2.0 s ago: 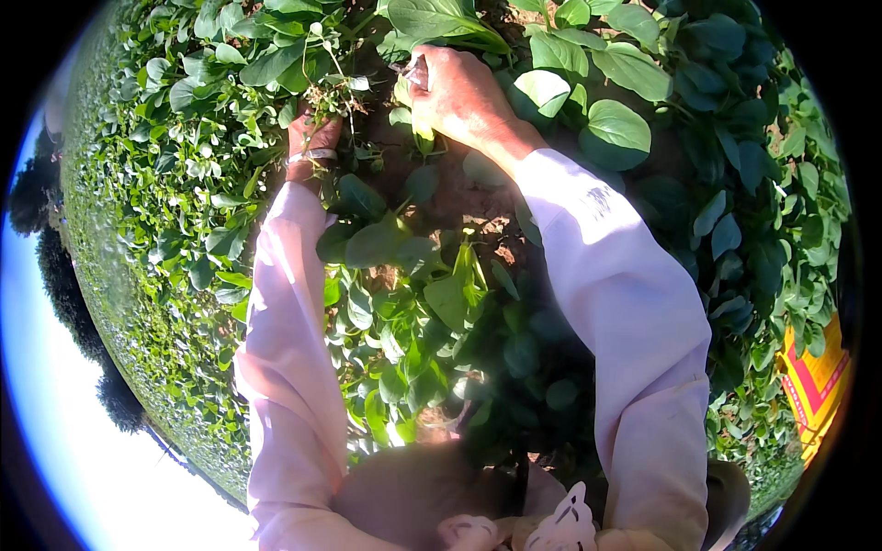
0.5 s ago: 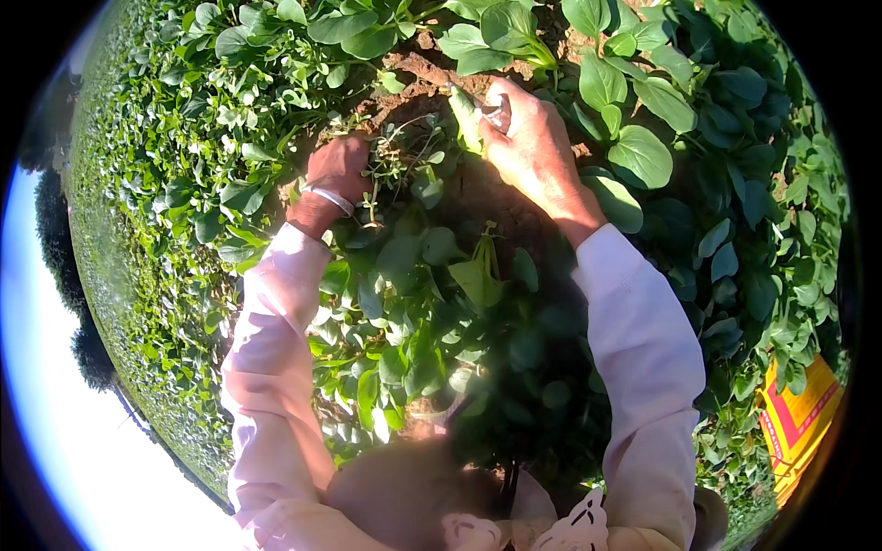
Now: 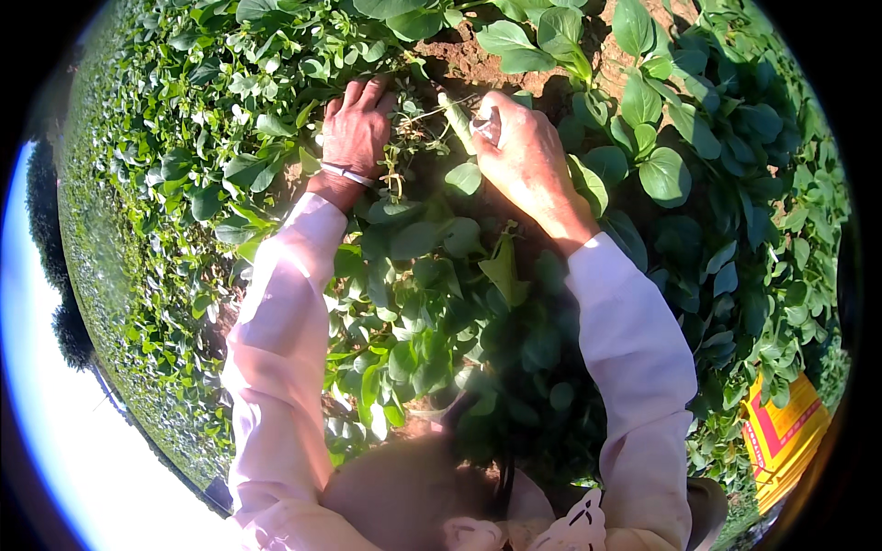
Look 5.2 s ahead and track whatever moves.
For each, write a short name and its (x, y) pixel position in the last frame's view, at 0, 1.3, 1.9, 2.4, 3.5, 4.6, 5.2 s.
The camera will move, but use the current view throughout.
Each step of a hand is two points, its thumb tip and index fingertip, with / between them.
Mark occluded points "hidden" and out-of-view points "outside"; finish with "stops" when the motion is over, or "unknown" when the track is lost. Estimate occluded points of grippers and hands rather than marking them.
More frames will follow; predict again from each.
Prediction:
metal weeding knife: (466, 117) (406, 118) (415, 121) (398, 110) (346, 165) (587, 309) (592, 293)
small bunch of thin-stemmed weeds: (404, 138) (382, 109) (369, 150) (381, 104) (338, 149) (475, 16) hidden
left hand: (381, 120)/(391, 95) (354, 98)/(358, 80) (346, 172)/(350, 136) (358, 97)/(354, 75) (317, 161)/(318, 129) outside unknown
right hand: (481, 130)/(490, 123) (421, 140)/(427, 129) (427, 142)/(443, 139) (401, 117)/(411, 110) (352, 178)/(357, 165) (583, 316)/(600, 315) (653, 324)/(666, 315)

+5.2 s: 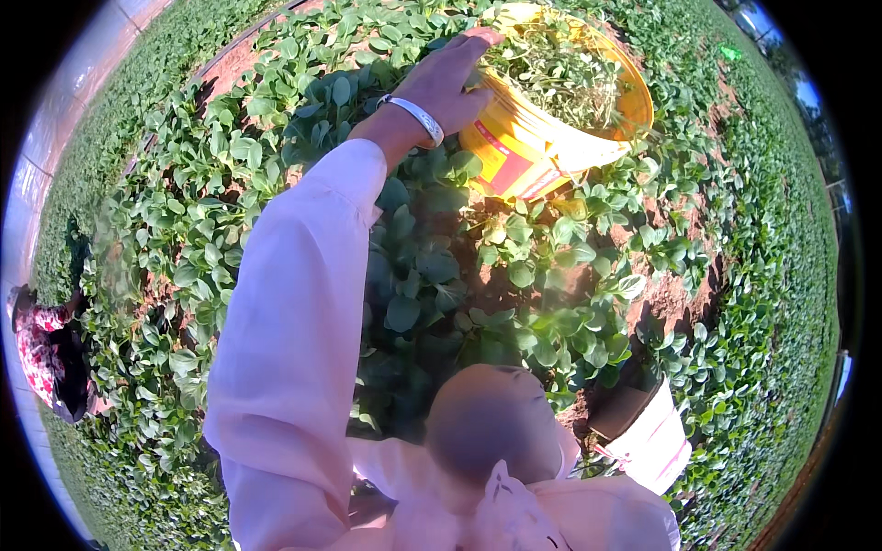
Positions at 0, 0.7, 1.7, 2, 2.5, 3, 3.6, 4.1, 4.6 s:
metal weeding knife: (274, 429) (271, 422) (234, 472) (233, 473) (231, 467) (225, 470) stops
left hand: (502, 90)/(512, 38) (254, 486)/(254, 485) (259, 483)/(245, 479) (240, 479)/(242, 480) (240, 472)/(243, 473) stops
right hand: (279, 413)/(280, 401) (289, 430)/(297, 427) (241, 469)/(238, 465) (240, 470)/(237, 465) (232, 460)/(233, 457) (223, 461)/(220, 457) (230, 468)/(230, 467) (225, 470)/(223, 467) (228, 476)/(226, 468)

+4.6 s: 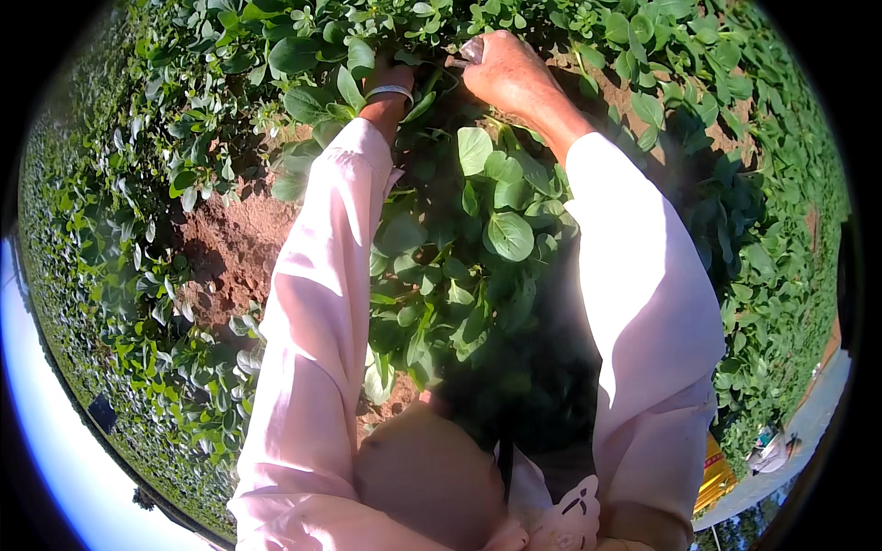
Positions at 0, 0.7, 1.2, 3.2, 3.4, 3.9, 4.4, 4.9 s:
metal weeding knife: (462, 59) (480, 71) (475, 70) (503, 21) (491, 49) (485, 39) (472, 46) (479, 70)
left hand: (412, 63)/(399, 52) (420, 55)/(404, 53) (395, 49)/(384, 44) (425, 14)/(424, 16) (419, 7)/(416, 14) (415, 4)/(412, 13) (414, 6)/(409, 16) (405, 11)/(413, 14)
right hand: (476, 72)/(481, 64) (504, 75)/(514, 73) (489, 88)/(500, 91) (487, 41)/(494, 47) (494, 63)/(505, 71) (473, 48)/(481, 52) (459, 50)/(468, 50) (488, 89)/(499, 92)

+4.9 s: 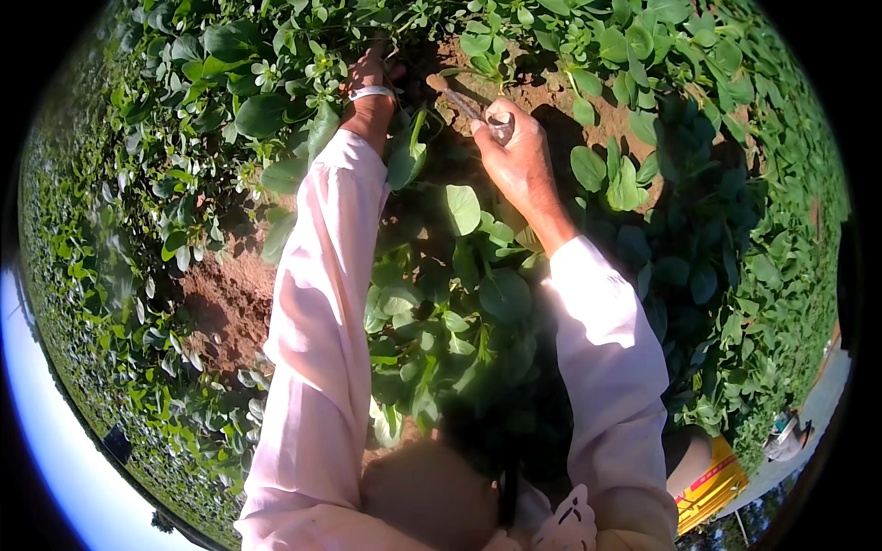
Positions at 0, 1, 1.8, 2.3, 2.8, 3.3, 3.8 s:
metal weeding knife: (464, 106) (496, 154) (421, 92) (420, 63) (420, 147) (407, 167) (399, 171)
bunch of leafy weeds: hidden (393, 3) (355, 18) (374, 28) (324, 39) (374, 67) (367, 52)
left hand: (381, 41)/(390, 41) (435, 28)/(425, 18) (329, 52)/(317, 57) (354, 56)/(343, 50) (301, 70)/(298, 58) (332, 94)/(330, 84) (332, 93)/(326, 80)
right hand: (475, 127)/(488, 129) (491, 160)/(505, 163) (432, 111)/(445, 112) (424, 75)/(431, 74) (425, 158)/(434, 150) (406, 178)/(415, 165) (399, 177)/(406, 165)

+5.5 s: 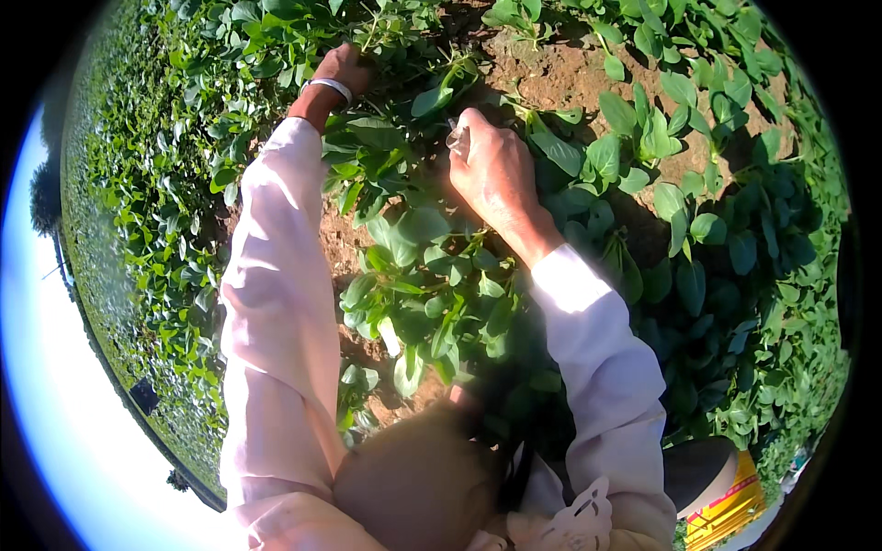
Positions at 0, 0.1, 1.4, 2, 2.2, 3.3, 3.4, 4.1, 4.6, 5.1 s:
metal weeding knife: (455, 134) (454, 136) (487, 124) (497, 70) (539, 109) hidden hidden hidden (746, 543) (746, 530)
bunch of leafy weeds: (395, 39) (393, 37) (337, 49) (318, 99) (314, 115) (730, 523) stops
left hand: (373, 62)/(358, 61) (374, 69)/(359, 64) (288, 29)/(310, 21) (348, 127)/(343, 118) (317, 135)/(313, 128) (752, 536)/(755, 526) (747, 531)/(751, 524) unknown
right hand: (451, 149)/(462, 139) (454, 145)/(465, 139) (512, 170)/(528, 164) (513, 118)/(525, 111) (549, 155)/(570, 157) (710, 362)/(720, 350) (719, 361)/(731, 349) outside (728, 489)/(734, 482) (737, 538)/(735, 537)

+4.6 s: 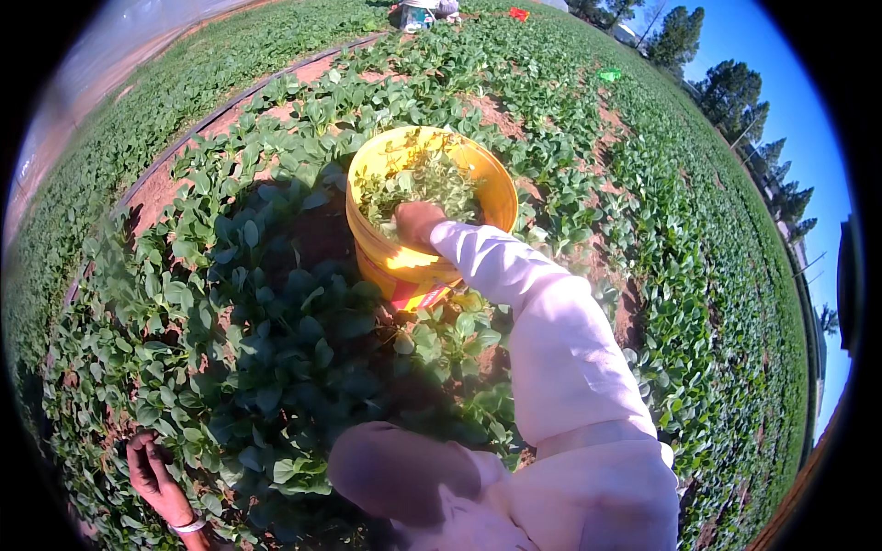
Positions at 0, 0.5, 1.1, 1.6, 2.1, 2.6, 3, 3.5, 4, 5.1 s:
metal weeding knife: (394, 154) (413, 137) (156, 459) outside outside outside outside outside outside outside
left hand: (147, 445)/(150, 438) outside outside outside outside outside outside outside outside outside
right hand: (403, 231)/(395, 222) (431, 144)/(436, 143) (163, 458)/(173, 454) outside outside outside outside outside outside outside

